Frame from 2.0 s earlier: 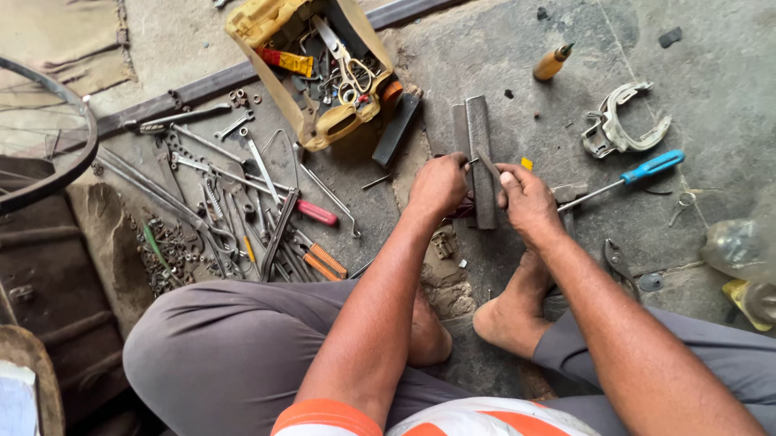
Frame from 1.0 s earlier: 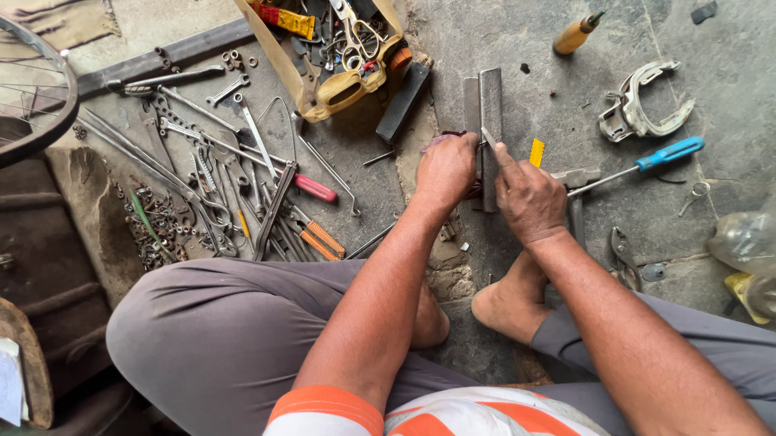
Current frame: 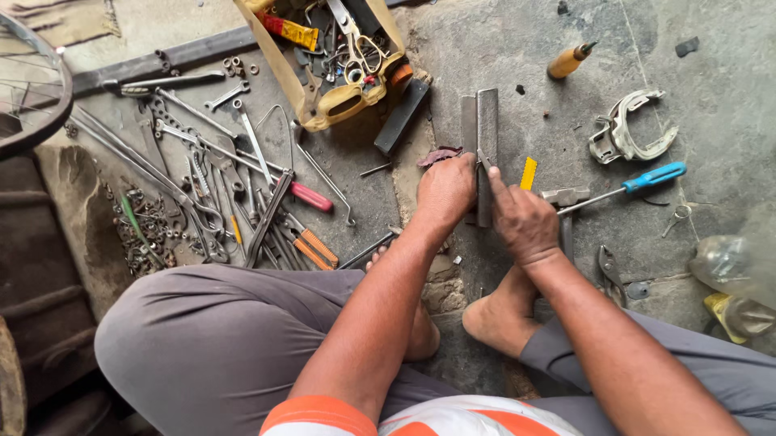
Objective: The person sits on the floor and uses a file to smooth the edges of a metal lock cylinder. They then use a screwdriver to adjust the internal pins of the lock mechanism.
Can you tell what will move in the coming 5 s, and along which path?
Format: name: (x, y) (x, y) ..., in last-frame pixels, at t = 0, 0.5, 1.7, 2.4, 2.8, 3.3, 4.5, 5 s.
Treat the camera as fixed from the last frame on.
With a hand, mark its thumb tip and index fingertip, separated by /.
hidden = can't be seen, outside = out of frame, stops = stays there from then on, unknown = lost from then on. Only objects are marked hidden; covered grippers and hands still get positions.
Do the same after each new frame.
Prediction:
small metal hand file: (486, 165) (528, 161) (481, 116) (509, 230) (544, 279) (533, 267) (535, 233) (533, 237)
small metal key-like lock piece: (478, 163) (476, 160) (444, 215) (487, 253) (498, 256) (502, 249) (511, 234) (512, 153)
short steel rail anvil: (483, 156) (483, 156) (490, 156) (509, 295) (510, 284) stops
left hand: (472, 166)/(470, 171) (465, 174)/(466, 167) (446, 230)/(435, 228) (487, 255)/(480, 249) (490, 262)/(480, 260) (498, 256)/(494, 244) (499, 233)/(495, 225) (488, 165)/(491, 167)
right hand: (500, 194)/(492, 166) (535, 180)/(540, 164) (473, 133)/(498, 119) (479, 274)/(513, 230) (539, 291)/(546, 274) (541, 293)/(544, 248) (542, 259)/(541, 227) (545, 248)/(544, 218)

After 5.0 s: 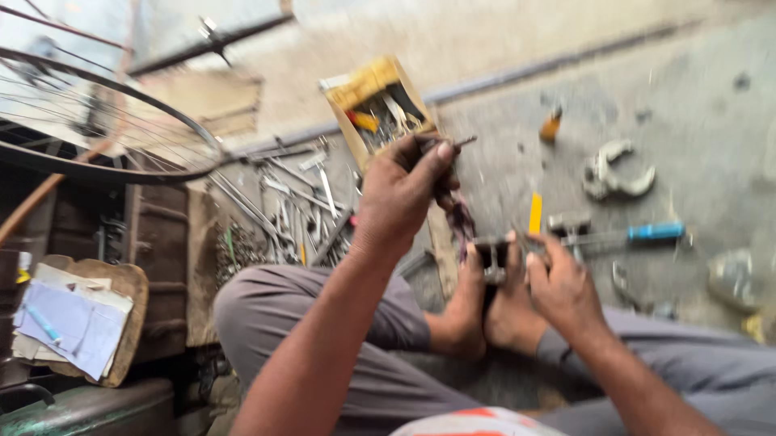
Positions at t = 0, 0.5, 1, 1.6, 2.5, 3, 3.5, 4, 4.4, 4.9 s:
small metal hand file: (524, 249) (511, 238) (513, 248) (518, 245) (516, 250) (518, 246) (517, 249) (519, 250) (510, 248) (518, 253)
small metal key-like lock piece: (462, 143) outside outside (476, 114) (496, 239) (498, 238) (499, 242) stops
left hand: (447, 150)/(452, 154) outside outside (465, 119)/(466, 125) (491, 238)/(489, 233) (492, 242)/(491, 236) (491, 245)/(490, 238) stops
right hand: (532, 257)/(533, 235) (519, 252)/(517, 231) (519, 260)/(517, 234) (529, 261)/(527, 240) (515, 260)/(516, 235) (520, 260)/(519, 237) (511, 259)/(516, 239) (521, 261)/(518, 240) (513, 266)/(513, 243) (523, 264)/(517, 243)

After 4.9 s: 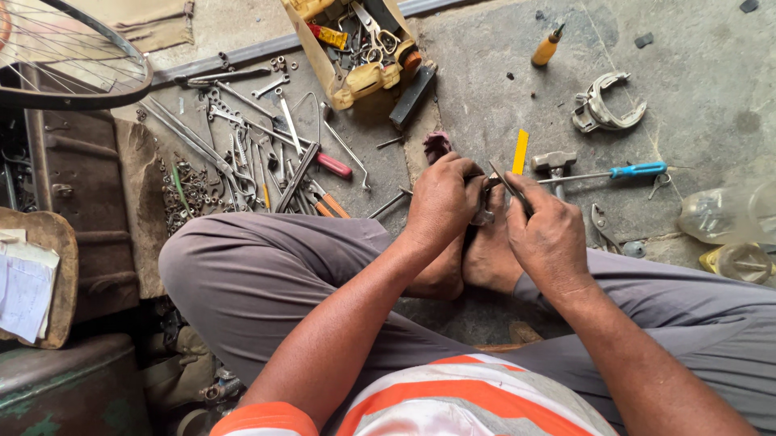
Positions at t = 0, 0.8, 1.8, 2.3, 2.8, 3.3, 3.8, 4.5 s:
small metal hand file: (509, 187) (496, 170) (491, 168) (494, 175) (492, 178) (485, 166) (535, 189) (524, 195)
right hand: (514, 199)/(509, 176) (492, 193)/(499, 171) (491, 188)/(496, 167) (494, 199)/(496, 169) (498, 219)/(499, 180) (492, 209)/(493, 172) (533, 198)/(536, 171) (519, 202)/(520, 176)

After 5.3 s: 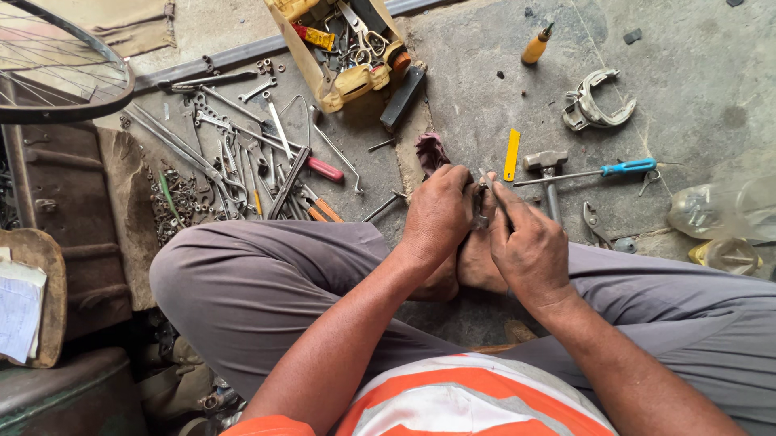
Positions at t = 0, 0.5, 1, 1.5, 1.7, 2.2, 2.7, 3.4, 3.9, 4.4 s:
small metal hand file: (491, 188) (483, 176) (480, 170) (481, 176) (489, 197) (483, 192) (480, 178) (474, 172) (469, 172) (468, 175)
right hand: (493, 207)/(494, 183) (484, 201)/(488, 180) (485, 204)/(487, 177) (487, 208)/(487, 177) (487, 217)/(487, 182) (496, 225)/(490, 191) (491, 221)/(488, 186) (487, 213)/(483, 179) (486, 207)/(482, 180) (482, 208)/(476, 178)

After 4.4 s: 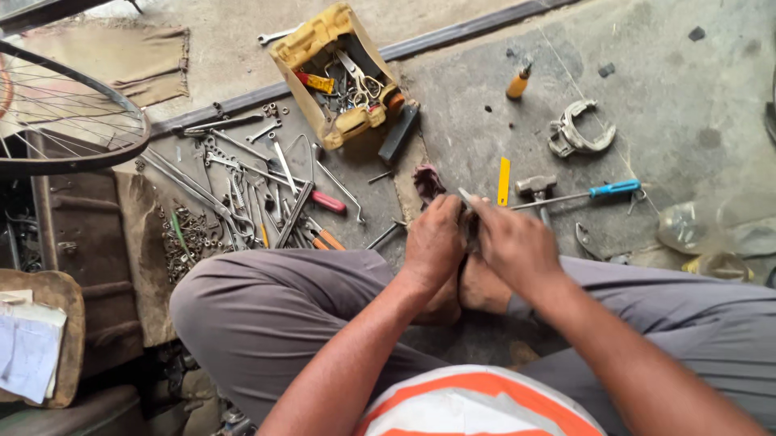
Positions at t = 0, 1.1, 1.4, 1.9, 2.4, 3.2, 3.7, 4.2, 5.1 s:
small metal hand file: (467, 197) (489, 210) (480, 210) (481, 213) (499, 199) (476, 201) (485, 200) (481, 206) (484, 211)
left hand: (470, 216)/(460, 216) (464, 202)/(463, 203) (466, 203)/(463, 202) (466, 202)/(465, 204) (462, 219)/(465, 206) (458, 228)/(465, 218) (459, 229)/(465, 220) (459, 231)/(466, 218) (474, 226)/(470, 215)
right hand: (481, 227)/(474, 200) (494, 223)/(493, 201) (485, 224)/(485, 199) (488, 220)/(484, 194) (506, 210)/(499, 193) (482, 205)/(482, 187) (488, 216)/(485, 196) (489, 212)/(484, 195) (489, 221)/(486, 203)

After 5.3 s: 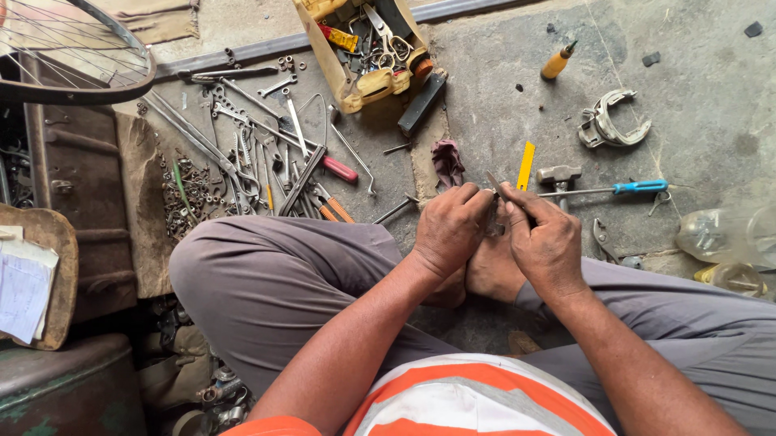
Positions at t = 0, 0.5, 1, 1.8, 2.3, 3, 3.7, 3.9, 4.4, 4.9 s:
small metal hand file: (498, 189) (516, 226) (519, 197) (526, 205) (504, 188) (502, 195) (510, 194) (506, 194) (503, 188) (565, 220)
right hand: (506, 204)/(505, 188) (524, 236)/(520, 219) (532, 214)/(532, 197) (529, 217)/(529, 196) (512, 204)/(509, 184) (514, 210)/(510, 192) (514, 204)/(512, 184) (512, 203)/(510, 184) (509, 198)/(507, 182) (570, 249)/(569, 231)

